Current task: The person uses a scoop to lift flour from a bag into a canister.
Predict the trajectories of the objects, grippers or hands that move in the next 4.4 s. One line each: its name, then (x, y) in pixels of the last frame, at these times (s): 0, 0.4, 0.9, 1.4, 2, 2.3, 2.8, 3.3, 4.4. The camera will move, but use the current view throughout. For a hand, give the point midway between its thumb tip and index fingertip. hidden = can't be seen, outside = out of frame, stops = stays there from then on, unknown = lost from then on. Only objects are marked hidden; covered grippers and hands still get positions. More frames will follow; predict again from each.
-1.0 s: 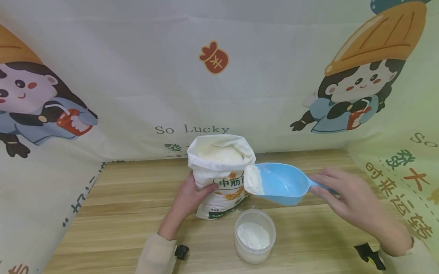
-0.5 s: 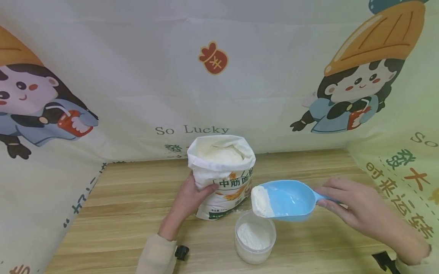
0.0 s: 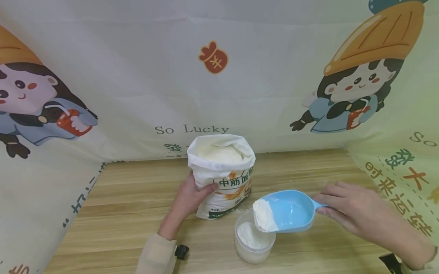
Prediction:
light blue plastic scoop: (291, 211) (286, 214) (285, 215) (281, 216) (280, 214) (278, 214) (277, 213) (275, 213) (274, 167)
right hand: (300, 202) (297, 203) (294, 204) (287, 204) (289, 199) (289, 198) (290, 201) (283, 201) (290, 164)

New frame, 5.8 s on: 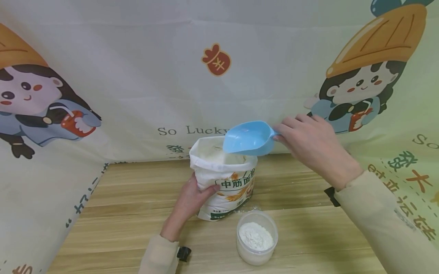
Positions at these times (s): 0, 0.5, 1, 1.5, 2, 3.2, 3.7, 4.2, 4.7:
light blue plastic scoop: (254, 138) (247, 145) (244, 153) (241, 155) (237, 157) (230, 158) (230, 158) (230, 154) (233, 151)
right hand: (266, 135) (257, 139) (254, 143) (249, 146) (243, 151) (232, 157) (234, 156) (239, 153) (244, 149)

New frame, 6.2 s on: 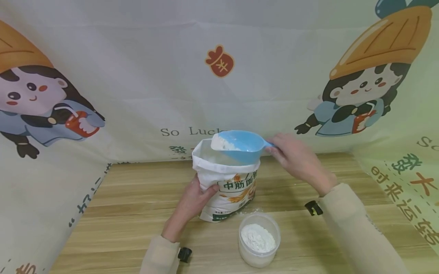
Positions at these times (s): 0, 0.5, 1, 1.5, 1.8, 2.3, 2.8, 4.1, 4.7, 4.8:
light blue plastic scoop: (244, 145) (252, 143) (265, 149) (274, 157) (278, 165) (287, 177) (292, 193) (293, 214) (291, 217) (290, 217)
right hand: (257, 148) (266, 147) (277, 152) (287, 162) (290, 168) (298, 178) (302, 190) (302, 203) (299, 205) (299, 205)

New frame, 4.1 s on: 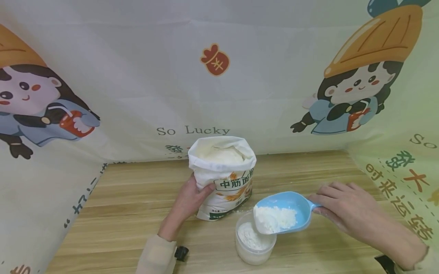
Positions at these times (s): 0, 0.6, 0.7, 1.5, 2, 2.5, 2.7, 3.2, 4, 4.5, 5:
light blue plastic scoop: (289, 212) (287, 214) (286, 214) (285, 213) (283, 213) (280, 213) (278, 213) (276, 212) (276, 207) (280, 180) (274, 157)
right hand: (298, 200) (295, 203) (295, 203) (293, 202) (290, 199) (287, 197) (285, 197) (284, 197) (283, 195) (295, 174) (290, 159)

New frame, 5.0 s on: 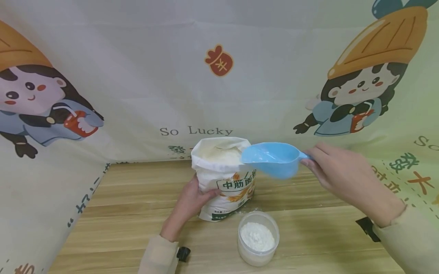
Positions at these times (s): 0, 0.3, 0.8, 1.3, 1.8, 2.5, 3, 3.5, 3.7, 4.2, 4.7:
light blue plastic scoop: (277, 158) (266, 149) (251, 148) (244, 156) (244, 159) (237, 158) (233, 157) (230, 156) (231, 155) (231, 153) (244, 151)
right hand: (293, 160) (283, 150) (269, 147) (258, 151) (257, 154) (250, 156) (248, 155) (245, 157) (239, 158) (239, 159) (250, 149)

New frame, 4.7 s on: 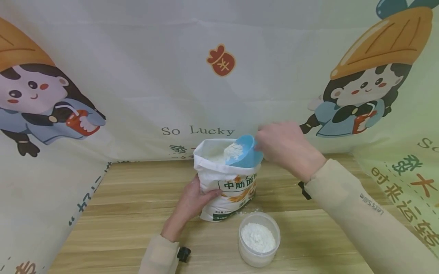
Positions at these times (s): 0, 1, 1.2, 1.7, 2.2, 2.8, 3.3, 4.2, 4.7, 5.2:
light blue plastic scoop: (245, 151) (235, 156) (233, 156) (232, 155) (234, 152) (236, 152) (237, 153) (245, 145) (255, 147) (272, 150)
right hand: (251, 149) (237, 159) (236, 160) (239, 159) (245, 155) (249, 157) (249, 159) (258, 151) (267, 153) (285, 158)

